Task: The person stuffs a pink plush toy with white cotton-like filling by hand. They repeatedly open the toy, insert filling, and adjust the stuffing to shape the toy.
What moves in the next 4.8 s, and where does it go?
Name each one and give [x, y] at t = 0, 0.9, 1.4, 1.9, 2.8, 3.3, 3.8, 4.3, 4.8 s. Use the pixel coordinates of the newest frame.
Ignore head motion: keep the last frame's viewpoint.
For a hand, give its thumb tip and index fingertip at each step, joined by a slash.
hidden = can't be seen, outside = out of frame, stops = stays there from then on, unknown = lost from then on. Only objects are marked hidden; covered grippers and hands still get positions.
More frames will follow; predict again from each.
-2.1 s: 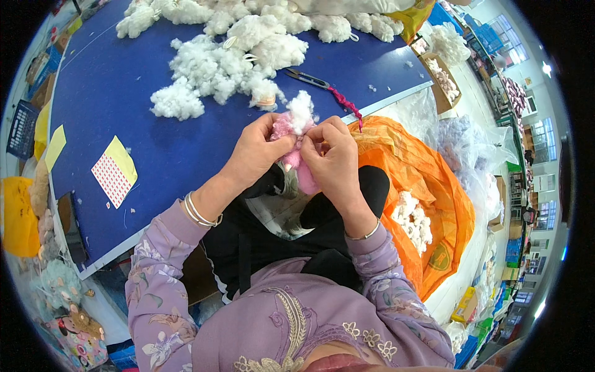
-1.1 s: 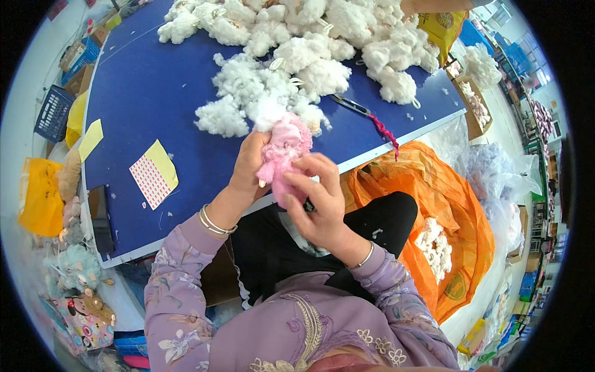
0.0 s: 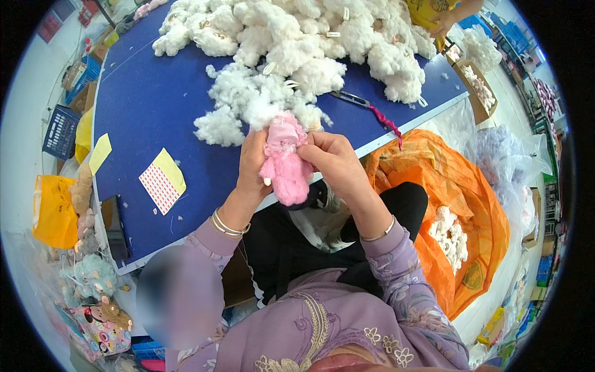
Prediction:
pink plush toy: [285, 159] [287, 163] [268, 155] [273, 153] [277, 159] [275, 156] [264, 158] [265, 155] [270, 151]
beige plastic doll face piece: [312, 121] [312, 121] [312, 121] [304, 110] [303, 102] [286, 104] [279, 105] [280, 105] [283, 99]
left hand: [279, 139]/[285, 127] [284, 140]/[288, 132] [251, 124]/[268, 122] [255, 120]/[273, 120] [267, 125]/[284, 116] [260, 122]/[281, 120] [245, 123]/[274, 123] [245, 119]/[274, 120] [249, 119]/[274, 117]
right hand: [298, 149]/[298, 158] [296, 169]/[300, 163] [276, 186]/[274, 164] [303, 117]/[313, 96] [312, 81]/[302, 86] [299, 87]/[290, 91] [304, 100]/[295, 83] [298, 100]/[296, 99] [295, 99]/[290, 91]

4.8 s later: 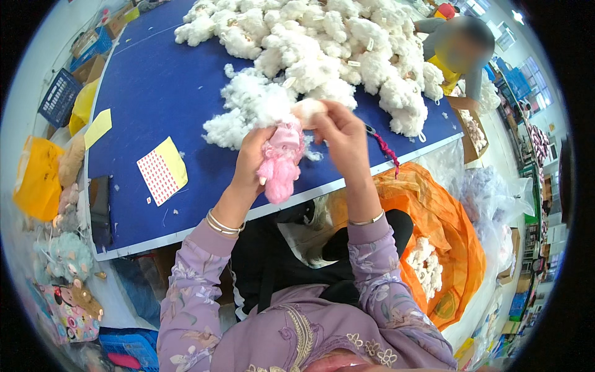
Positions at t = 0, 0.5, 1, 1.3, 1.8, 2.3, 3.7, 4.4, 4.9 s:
pink plush toy: [282, 160] [284, 162] [287, 166] [296, 164] [313, 168] [315, 164] [303, 143] [305, 134] [300, 139]
beige plastic doll face piece: [307, 113] [293, 141] [284, 141] [294, 135] [307, 151] [305, 150] [307, 148] [319, 151] [290, 199]
left hand: [268, 125]/[292, 128] [268, 121]/[286, 122] [265, 121]/[284, 125] [275, 122]/[292, 126] [309, 150]/[316, 150] [307, 151]/[312, 143] [296, 135]/[308, 136] [293, 134]/[302, 136] [289, 130]/[301, 130]
right hand: [317, 115]/[311, 106] [300, 139]/[299, 129] [289, 147]/[289, 131] [299, 143]/[295, 128] [311, 163]/[311, 133] [317, 159]/[322, 128] [304, 162]/[307, 130] [321, 141]/[323, 140] [324, 135]/[318, 136]

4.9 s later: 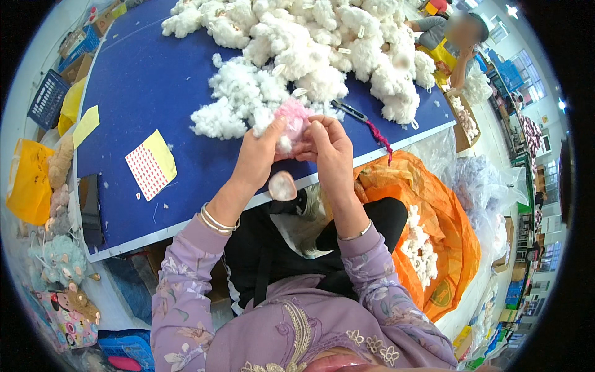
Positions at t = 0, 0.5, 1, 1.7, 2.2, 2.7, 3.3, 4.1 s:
pink plush toy: [292, 126] [284, 130] [269, 128] [265, 132] [288, 118] [294, 130] [296, 125] [309, 139]
beige plastic doll face piece: [283, 187] hidden hidden hidden [329, 216] [316, 122] [330, 114] hidden
left hand: [281, 117]/[293, 117] [256, 101]/[273, 100] [228, 116]/[243, 108] [229, 129]/[239, 121] [263, 106]/[274, 102] [278, 111]/[290, 110] [290, 123]/[288, 109] [304, 134]/[308, 128]
right hand: [317, 121]/[310, 123] [329, 202]/[327, 204] [344, 224]/[346, 223] [323, 216]/[325, 213] [336, 210]/[327, 211] [326, 117]/[318, 120] [323, 128]/[324, 123] [319, 132]/[317, 138]

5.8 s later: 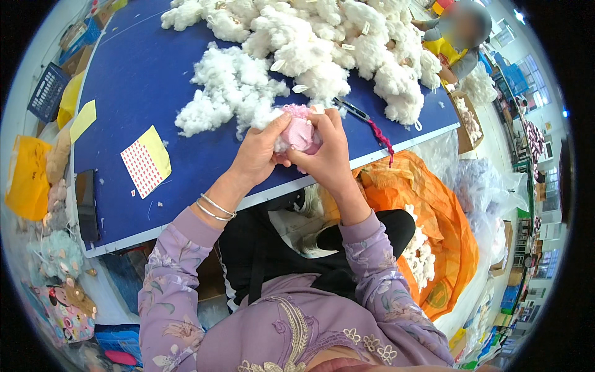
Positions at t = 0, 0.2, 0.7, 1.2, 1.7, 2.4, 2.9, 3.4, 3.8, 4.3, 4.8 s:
pink plush toy: [298, 134] [299, 134] [299, 133] [297, 131] [289, 123] [280, 116] [281, 116] [276, 111] [274, 110] [281, 114] [281, 118]
beige plastic doll face piece: [319, 112] [321, 112] [336, 116] [329, 123] [327, 122] [336, 120] [325, 118] [316, 126] [316, 126] [321, 116] [286, 121]
left hand: [283, 115]/[298, 120] [281, 114]/[298, 116] [277, 111]/[295, 111] [274, 110]/[293, 110] [262, 103]/[277, 100] [254, 97]/[273, 95] [256, 98]/[272, 93] [250, 94]/[268, 92] [246, 94]/[264, 91] [257, 98]/[271, 95] [267, 105]/[279, 103]
right hand: [292, 149]/[305, 119] [292, 148]/[308, 118] [333, 130]/[337, 116] [326, 138]/[339, 102] [334, 122]/[335, 128] [345, 114]/[345, 106] [330, 130]/[337, 127] [340, 84]/[345, 100] [339, 96]/[344, 89] [331, 111]/[326, 97] [297, 114]/[296, 101]

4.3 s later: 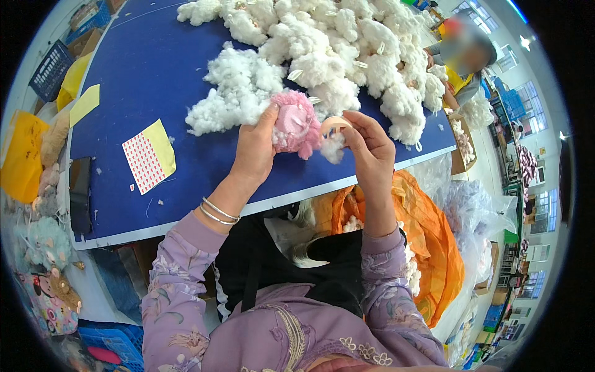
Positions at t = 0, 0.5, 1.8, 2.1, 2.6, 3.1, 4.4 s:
pink plush toy: [295, 124] [296, 128] [308, 133] [310, 139] [308, 144] [319, 157] [316, 159]
beige plastic doll face piece: [334, 130] [302, 131] [306, 132] [307, 137] [311, 136] [319, 147] [336, 146]
left hand: [274, 104]/[286, 103] [283, 113]/[294, 113] [302, 124]/[311, 117] [300, 126]/[310, 120] [305, 128]/[314, 127] [313, 139]/[313, 136] [322, 149]/[322, 133]
right hand: [345, 127]/[341, 112] [313, 126]/[314, 113] [303, 147]/[315, 118] [303, 158]/[312, 119] [311, 154]/[314, 125] [316, 161]/[320, 123] [327, 148]/[341, 138]

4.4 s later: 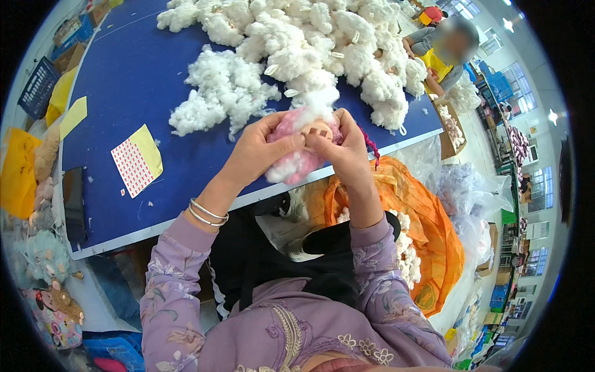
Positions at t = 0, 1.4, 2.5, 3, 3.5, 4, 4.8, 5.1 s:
pink plush toy: [297, 149] [292, 160] [293, 158] [290, 157] [290, 161] [297, 143] stops
beige plastic doll face piece: [317, 135] [309, 152] [312, 153] [308, 155] [308, 160] [306, 143] stops
left hand: [302, 138]/[302, 123] [291, 136]/[301, 134] [299, 149]/[307, 138] [293, 135]/[304, 135] [296, 140]/[307, 137] [307, 158]/[303, 134] [310, 158]/[295, 130] [308, 158]/[300, 127]
right hand: [307, 137]/[321, 127] [307, 132]/[299, 131] [312, 129]/[301, 129] [315, 135]/[299, 131] [310, 143]/[300, 139] [320, 125]/[304, 126] [331, 124]/[305, 123] [329, 125]/[304, 124]

